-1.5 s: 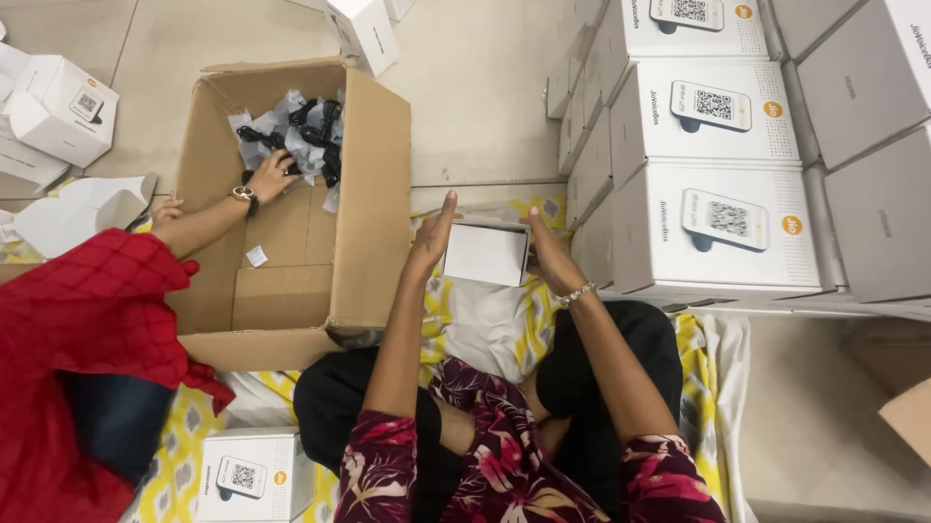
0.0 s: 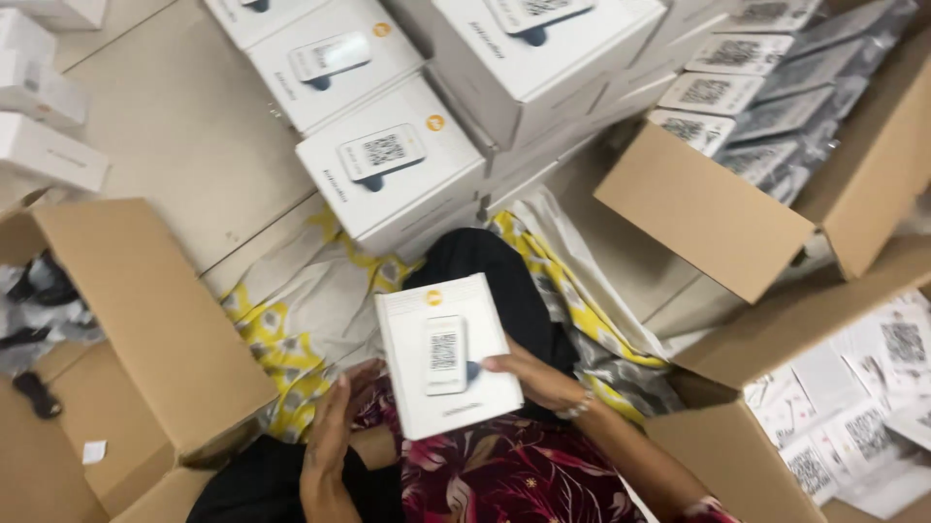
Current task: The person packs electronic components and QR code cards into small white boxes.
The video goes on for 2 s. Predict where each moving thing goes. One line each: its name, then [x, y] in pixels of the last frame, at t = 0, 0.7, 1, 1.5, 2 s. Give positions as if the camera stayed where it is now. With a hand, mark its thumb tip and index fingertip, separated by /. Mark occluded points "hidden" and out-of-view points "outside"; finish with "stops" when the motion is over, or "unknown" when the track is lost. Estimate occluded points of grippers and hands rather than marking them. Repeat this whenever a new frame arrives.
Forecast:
white JioVoiceBox box: [448, 356] outside outside outside [867, 276]
cardboard carton of wrapped QR devices: [793, 131] [817, 140] [807, 134] [768, 166] [740, 198]
left hand: [357, 367]/[370, 354] [749, 262]/[782, 209] [748, 258]/[765, 226] [681, 320]/[679, 294] [483, 282]/[458, 278]
right hand: [493, 368]/[485, 336] outside outside outside [909, 343]/[822, 267]

